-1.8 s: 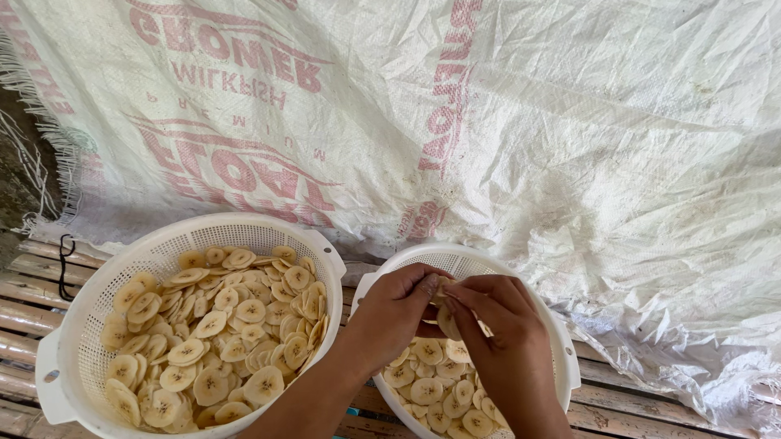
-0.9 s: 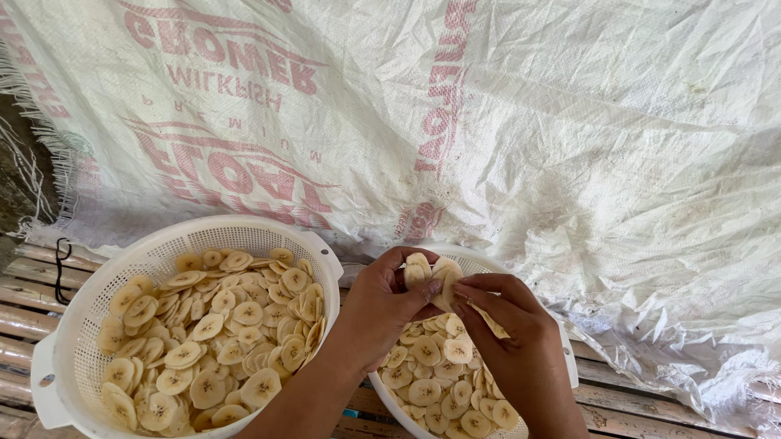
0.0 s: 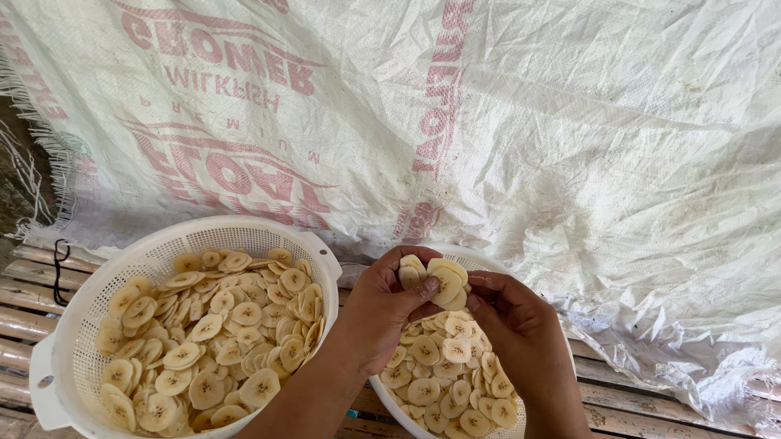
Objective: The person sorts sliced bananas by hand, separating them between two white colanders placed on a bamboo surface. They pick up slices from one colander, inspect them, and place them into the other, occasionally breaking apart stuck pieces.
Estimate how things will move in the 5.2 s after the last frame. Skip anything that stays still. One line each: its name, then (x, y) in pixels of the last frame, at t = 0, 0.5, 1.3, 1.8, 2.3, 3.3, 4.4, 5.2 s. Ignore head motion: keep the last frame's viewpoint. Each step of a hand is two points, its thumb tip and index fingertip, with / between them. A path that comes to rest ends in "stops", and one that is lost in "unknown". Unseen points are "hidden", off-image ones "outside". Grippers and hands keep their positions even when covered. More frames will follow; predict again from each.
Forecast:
bunch of banana slices: (434, 279) (431, 272) (434, 277) (440, 287) (405, 258) (448, 290) (467, 287) (460, 301)
left hand: (433, 279)/(438, 263) (424, 274)/(431, 254) (430, 290)/(440, 263) (434, 279)/(437, 260) (409, 253)/(405, 230) (432, 280)/(443, 250) (449, 294)/(449, 253) (451, 301)/(440, 243)
right hand: (470, 301)/(464, 281) (502, 285)/(496, 270) (485, 295)/(481, 285) (473, 304)/(470, 288) (490, 296)/(485, 280) (453, 312)/(451, 277) (504, 291)/(496, 279) (477, 313)/(470, 295)

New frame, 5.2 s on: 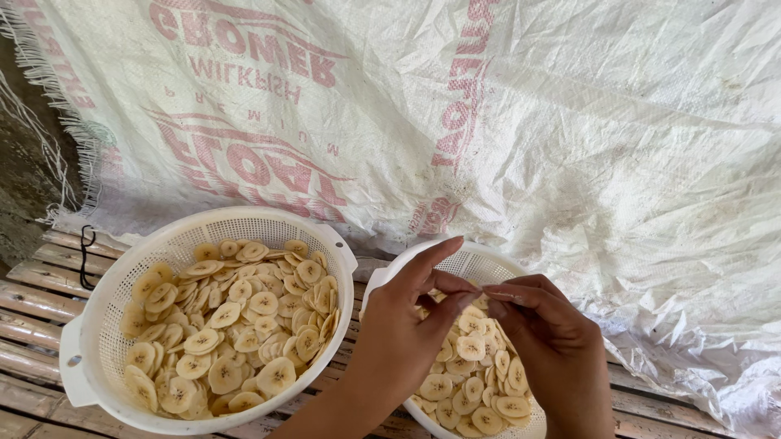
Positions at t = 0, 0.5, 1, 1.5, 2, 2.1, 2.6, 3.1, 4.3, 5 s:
bunch of banana slices: hidden hidden (221, 225) (427, 296) (432, 269) (438, 272) (436, 264) (441, 263) (439, 267) (436, 275)
left hand: (471, 296)/(461, 237) (190, 285)/(220, 255) (215, 224)/(222, 210) (425, 314)/(428, 274) (427, 288)/(425, 240) (437, 292)/(433, 240) (431, 276)/(430, 227) (430, 271)/(435, 229) (432, 270)/(436, 229) (436, 301)/(438, 235)
right hand: (495, 310)/(488, 291) (504, 297)/(501, 280) (508, 291)/(501, 273) (447, 318)/(440, 286) (472, 300)/(470, 277) (454, 312)/(460, 276) (510, 285)/(505, 267) (483, 293)/(477, 277) (478, 302)/(475, 282) (447, 320)/(448, 286)

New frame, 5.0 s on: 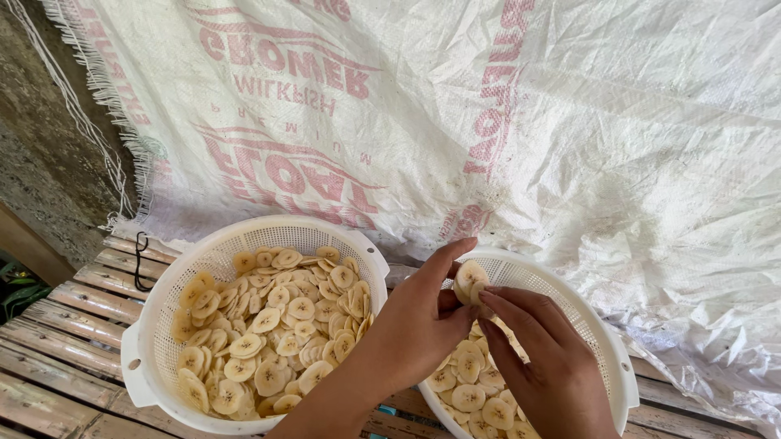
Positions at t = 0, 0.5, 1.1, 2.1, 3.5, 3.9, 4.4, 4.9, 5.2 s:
bunch of banana slices: (472, 284) (477, 288) (470, 274) (497, 292) hidden hidden hidden hidden hidden
bunch of banana slices: hidden hidden hidden hidden hidden (196, 296) (396, 284) (441, 303) (424, 295)
left hand: (472, 310)/(474, 243) (478, 313)/(475, 243) (455, 289)/(462, 233) (483, 315)/(495, 288) (201, 322)/(212, 298) (183, 293)/(208, 275) (391, 301)/(390, 269) (431, 301)/(430, 290) (407, 289)/(412, 289)
right hand: (485, 330)/(485, 295) (508, 314)/(506, 286) (487, 328)/(488, 291) (499, 317)/(514, 275) (528, 317)/(520, 301) (518, 321)/(507, 307) (448, 346)/(448, 308) (466, 324)/(463, 299) (463, 323)/(465, 302)

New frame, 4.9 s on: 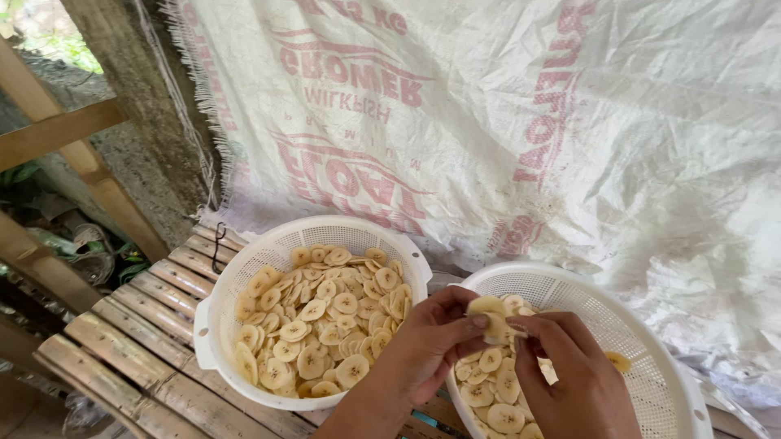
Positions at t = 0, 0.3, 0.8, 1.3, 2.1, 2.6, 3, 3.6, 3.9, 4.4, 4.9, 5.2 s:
bunch of banana slices: (491, 318) (473, 308) (487, 324) (469, 307) (484, 317) (505, 346) (508, 350) (510, 339) (515, 332) (515, 327) hidden hidden
left hand: (479, 315)/(480, 304) (456, 300)/(462, 301) (469, 313)/(474, 311) (454, 303)/(460, 301) (475, 314)/(475, 310) (493, 346)/(499, 335) (499, 349)/(507, 343) (490, 349)/(505, 333) (499, 346)/(508, 316) (489, 336)/(485, 298) (457, 321)/(462, 297) (299, 274)/(306, 277)
right hand: (515, 344)/(514, 317) (512, 342)/(517, 322) (495, 348)/(507, 318) (510, 354)/(508, 345) (540, 352)/(534, 341) (530, 360)/(519, 345) (529, 358)/(525, 350) (521, 356)/(522, 319) (511, 354)/(521, 322) (603, 322)/(594, 303) (570, 344)/(557, 320) (597, 334)/(586, 317)

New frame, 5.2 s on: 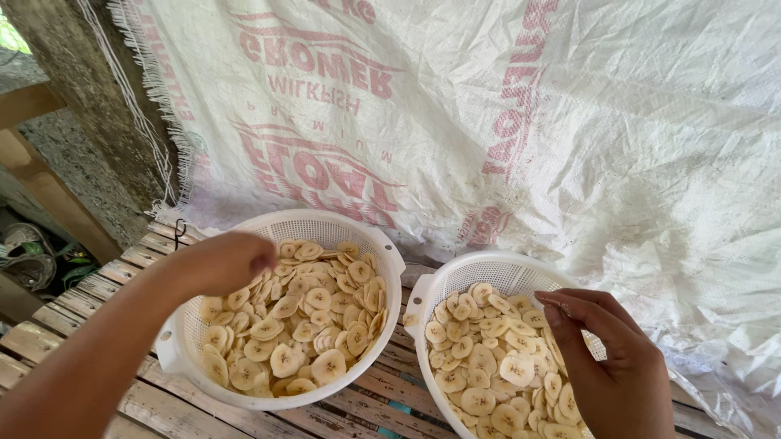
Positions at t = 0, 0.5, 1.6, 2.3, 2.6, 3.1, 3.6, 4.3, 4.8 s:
bunch of banana slices: hidden hidden (226, 299) (488, 322) (489, 316) (468, 294) (469, 301) stops
left hand: (261, 268)/(269, 271) (204, 336)/(235, 323) (225, 320)/(234, 294) (483, 318)/(501, 310) (477, 305)/(496, 296) (455, 290)/(471, 275) (473, 305)/(478, 289) stops
right hand: (553, 313)/(544, 298) (552, 313)/(543, 297) (553, 314)/(545, 295) (519, 331)/(518, 306) (573, 314)/(572, 297) (533, 314)/(537, 308) (503, 320)/(500, 309) (489, 320)/(491, 294) (490, 317)/(497, 302)

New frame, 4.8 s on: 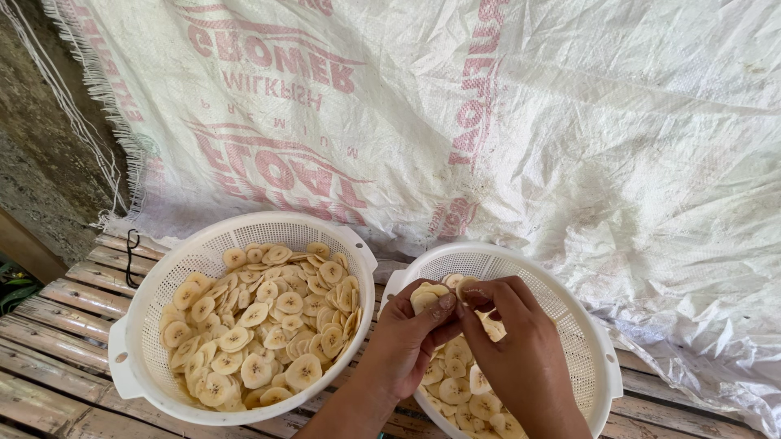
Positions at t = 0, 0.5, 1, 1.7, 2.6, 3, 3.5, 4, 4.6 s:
bunch of banana slices: (437, 295) (439, 299) (434, 293) (451, 290) (449, 290) (467, 301) (445, 285) (464, 298) (460, 298)
left hand: (444, 295)/(452, 285) (448, 302)/(444, 291) (427, 285)/(449, 283) (426, 288)/(455, 276) (432, 291)/(448, 267) (466, 325)/(473, 279) (432, 293)/(448, 269) (453, 324)/(469, 288) (439, 304)/(455, 277)
right hand: (463, 308)/(468, 292) (536, 288)/(537, 280) (502, 296)/(493, 278) (488, 297)/(478, 283) (524, 285)/(516, 265) (460, 303)/(480, 292) (522, 289)/(511, 268) (475, 300)/(473, 283) (483, 312)/(484, 283)

